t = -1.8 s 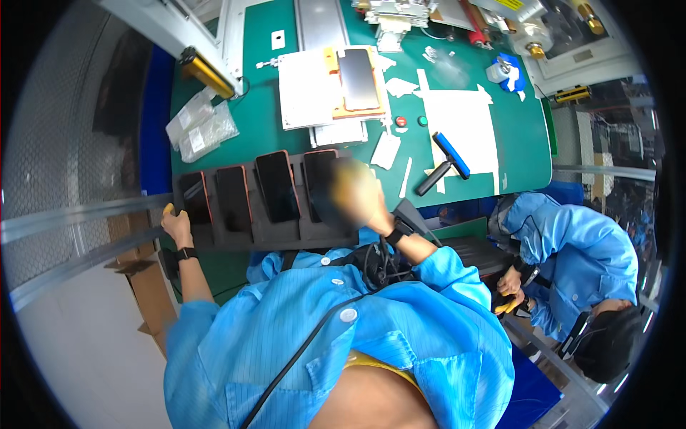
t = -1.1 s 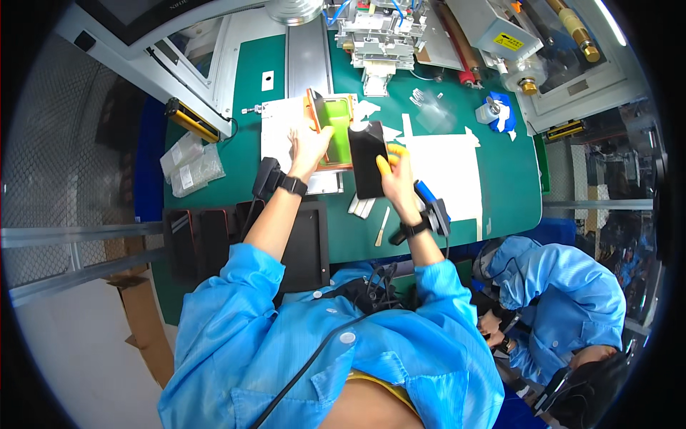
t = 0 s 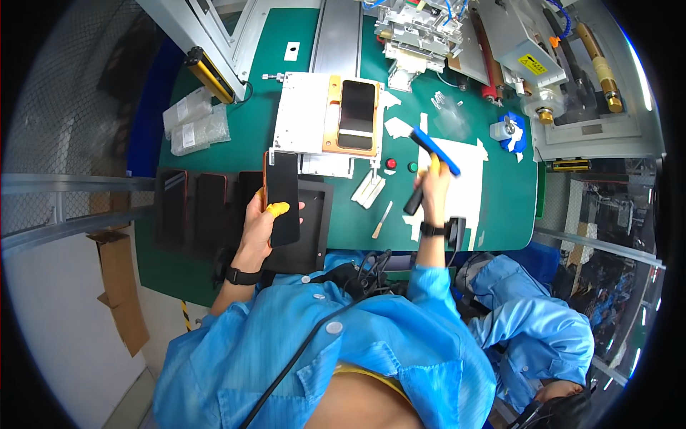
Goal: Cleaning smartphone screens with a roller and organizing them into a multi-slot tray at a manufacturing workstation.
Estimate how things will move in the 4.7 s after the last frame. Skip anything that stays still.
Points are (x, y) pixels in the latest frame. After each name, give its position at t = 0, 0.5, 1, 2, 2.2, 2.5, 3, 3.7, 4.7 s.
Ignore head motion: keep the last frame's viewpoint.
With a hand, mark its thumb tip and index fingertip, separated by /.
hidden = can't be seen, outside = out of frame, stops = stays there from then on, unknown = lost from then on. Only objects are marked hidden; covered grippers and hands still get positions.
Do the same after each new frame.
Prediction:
blue roller with black handle: (433, 159) (370, 160) (441, 185) (424, 203) (428, 212) (428, 212) (428, 212) (428, 212) (377, 89)
orange-edged smartphone: (282, 197) (270, 207) (285, 200) (304, 224) stops
orange-edged smartphone: (357, 114) (357, 114) (357, 114) (357, 114) (357, 114) (357, 114) (357, 114) (287, 154) (268, 199)
orange-edged smartphone: (249, 189) (249, 189) (249, 189) (249, 189) (249, 189) (256, 197) (370, 177) (362, 115) (364, 112)
left hand: (285, 204)/(283, 184) (272, 212)/(270, 192) (284, 208)/(284, 186) (301, 250)/(283, 216) (277, 230)/(277, 217) (250, 194)/(253, 184) (319, 126)/(313, 122) (284, 160)/(286, 141) (268, 212)/(270, 192)
right hand: (430, 159)/(429, 158) (367, 162)/(375, 166) (439, 183)/(440, 191) (424, 206)/(433, 212) (310, 205)/(309, 195) (266, 215)/(279, 212) (387, 182)/(392, 174) (373, 129)/(377, 119) (374, 84)/(372, 101)

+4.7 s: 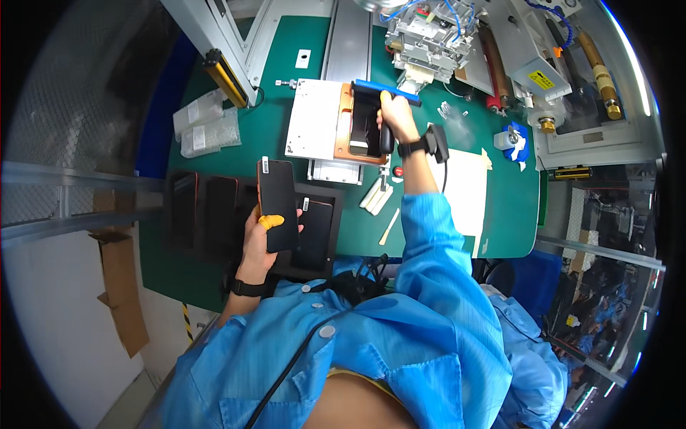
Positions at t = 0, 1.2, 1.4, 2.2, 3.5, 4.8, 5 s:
blue roller with black handle: (386, 99) (434, 193) (458, 196) (437, 215) stops
black four-slot foam tray: (245, 219) (245, 219) (245, 219) (262, 229) (250, 215) (243, 222) (243, 222)
orange-edged smartphone: (279, 205) (302, 214) (310, 211) (219, 194) hidden hidden hidden
orange-edged smartphone: (366, 123) (366, 123) (366, 123) (366, 123) (366, 123) (315, 149) (296, 175)
orange-edged smartphone: (220, 209) (220, 209) (220, 209) hidden (215, 208) (371, 124) (365, 122)
left hand: (278, 218)/(279, 198) (287, 220)/(288, 200) (291, 218)/(292, 198) (191, 190)/(188, 180) (171, 233)/(170, 225) (301, 160)/(305, 135) (282, 191)/(290, 169)
right hand: (381, 94)/(379, 111) (432, 192)/(431, 200) (456, 192)/(448, 199) (320, 225)/(339, 208) (230, 218)/(238, 211) (378, 130)/(387, 121) (414, 165)/(415, 166)

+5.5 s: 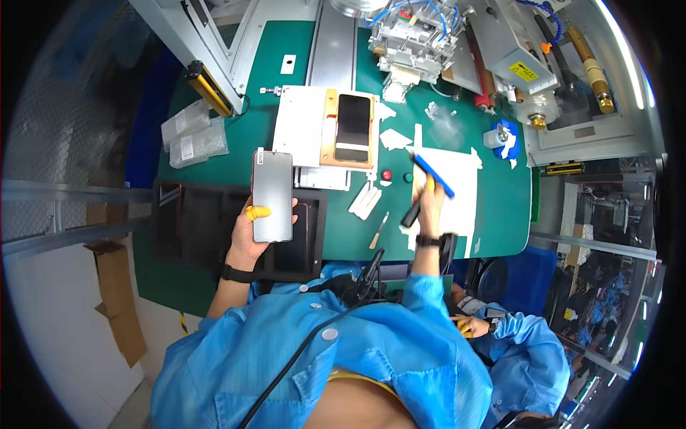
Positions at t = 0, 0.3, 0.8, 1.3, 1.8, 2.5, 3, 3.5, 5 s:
blue roller with black handle: (431, 179) (378, 99) (432, 181) (373, 105) (385, 174) (253, 180) (254, 184) (292, 169) (419, 223)
orange-edged smartphone: (272, 196) (263, 205) (265, 201) (256, 213) (231, 226) (246, 221) stops
left hand: (268, 209)/(273, 184) (257, 216)/(262, 193) (260, 207)/(265, 187) (246, 215)/(251, 198) (224, 228)/(215, 215) (288, 235)/(289, 228) (287, 237)/(286, 231) (331, 234)/(328, 232) (318, 241)/(318, 232)
right hand: (427, 177)/(424, 178) (372, 93)/(370, 107) (430, 181)/(428, 188) (368, 101)/(368, 119) (382, 179)/(386, 186) (328, 165)/(341, 172) (324, 161)/(349, 167) (305, 172)/(288, 184) (420, 216)/(415, 221)

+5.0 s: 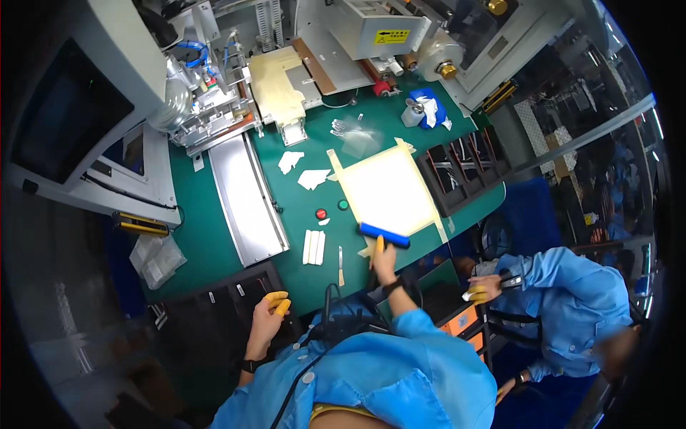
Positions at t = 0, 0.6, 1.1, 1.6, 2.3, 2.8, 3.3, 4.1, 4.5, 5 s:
blue roller with black handle: (383, 238) (377, 234) (381, 238) (381, 238) (381, 238) (381, 238) (381, 225) (261, 163) (298, 239) (378, 198)
orange-edged smartphone: (255, 195) (255, 195) (255, 195) (255, 195) (259, 195) (211, 252) (217, 269) (214, 302) (214, 302) (229, 293)
orange-edged smartphone: (163, 325) (163, 325) (163, 325) (168, 312) (298, 212) (251, 201) (240, 207) stops
left hand: (287, 304)/(285, 296) (255, 310)/(255, 302) (178, 344)/(169, 333) (175, 347)/(168, 339) (264, 200)/(250, 198) (218, 258)/(206, 247) (227, 277)/(215, 263) (221, 312)/(209, 300) (215, 309)/(208, 298) (201, 301)/(218, 285)
right hand: (381, 230)/(382, 236) (375, 230)/(375, 236) (191, 314)/(189, 312) (180, 320)/(185, 314) (333, 200)/(332, 188) (296, 199)/(300, 184) (375, 221)/(376, 224) (265, 164)/(276, 175) (313, 236)/(320, 235) (380, 198)/(387, 199)

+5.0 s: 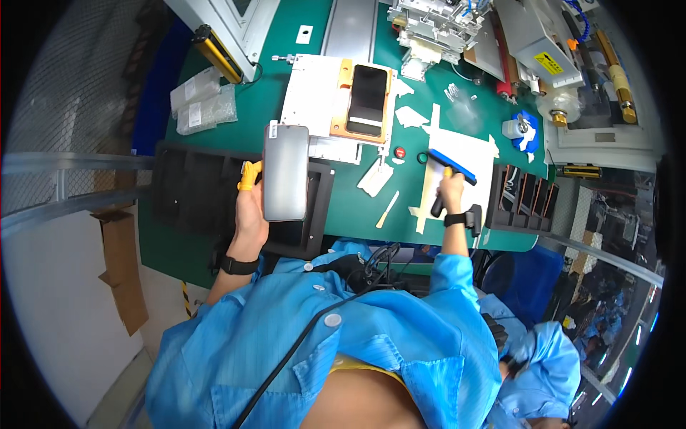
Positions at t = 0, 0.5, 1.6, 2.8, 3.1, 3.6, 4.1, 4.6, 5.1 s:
blue roller with black handle: (450, 172) (446, 192) stops
black four-slot foam tray: (234, 201) (234, 201) (243, 190) (266, 202) (266, 202) (266, 202) hidden hidden hidden
black four-slot foam tray: (524, 199) (524, 199) (524, 199) (513, 214) (458, 215) (391, 200) (247, 203) (239, 205) (239, 205)
orange-edged smartphone: (286, 173) (293, 175) (214, 188) (214, 188) (214, 188) hidden hidden hidden hidden
orange-edged smartphone: (368, 100) (368, 100) (368, 100) (368, 100) (368, 100) (368, 100) (368, 100) (368, 100) (346, 106)
orange-edged smartphone: hidden hidden hidden (472, 200) (472, 200) (472, 200) (472, 200) (319, 191) (381, 103)
left hand: (246, 166)/(271, 158) (261, 169)/(279, 161) (155, 197)/(166, 189) (428, 195)/(429, 195) (377, 208)/(380, 180) (271, 195)/(276, 163) (167, 186)/(168, 176) (295, 116)/(293, 107) (342, 112)/(343, 104)
right hand: (447, 173)/(451, 178) (446, 190)/(450, 192) (337, 189)/(329, 190) (453, 211)/(455, 206) (503, 200)/(503, 203) (479, 197)/(470, 194) (347, 200)/(359, 192) (327, 200)/(338, 191) (391, 104)/(403, 103)

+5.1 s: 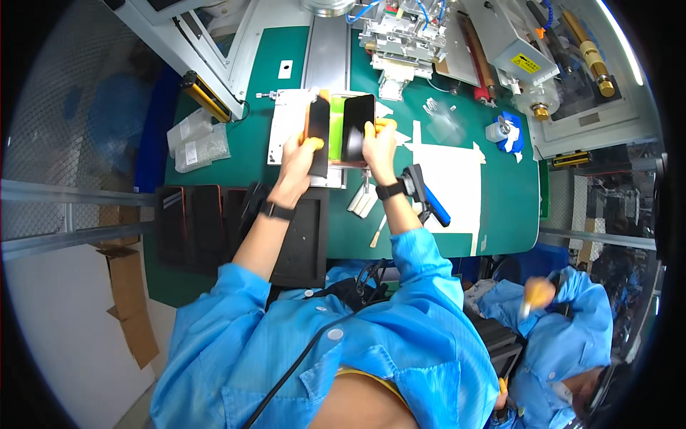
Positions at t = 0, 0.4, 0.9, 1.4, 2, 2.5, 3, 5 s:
blue roller with black handle: (434, 207) (434, 207) (407, 141) (364, 179) (432, 183) (437, 211) stops
orange-edged smartphone: (318, 136) (288, 188) (284, 203) (278, 207) (283, 205) (301, 205) (300, 229) (301, 241)
orange-edged smartphone: (358, 128) (342, 125) (342, 125) (342, 125) (342, 125) hidden hidden (275, 165)
orange-edged smartphone: (238, 214) (238, 214) (238, 214) (238, 214) (238, 214) (238, 214) (238, 214) (349, 126)
left hand: (320, 142)/(321, 134) (290, 201)/(289, 176) (285, 213)/(284, 191) (279, 213)/(280, 197) (253, 204)/(288, 192) (268, 201)/(303, 186) (285, 224)/(290, 205) (273, 174)/(276, 154)
right hand: (368, 127)/(380, 125) (408, 184)/(412, 188) (408, 148)/(408, 148) (369, 181)/(381, 183) (431, 181)/(437, 189) (435, 205)/(439, 212) (429, 205)/(431, 213) (357, 131)/(369, 126)

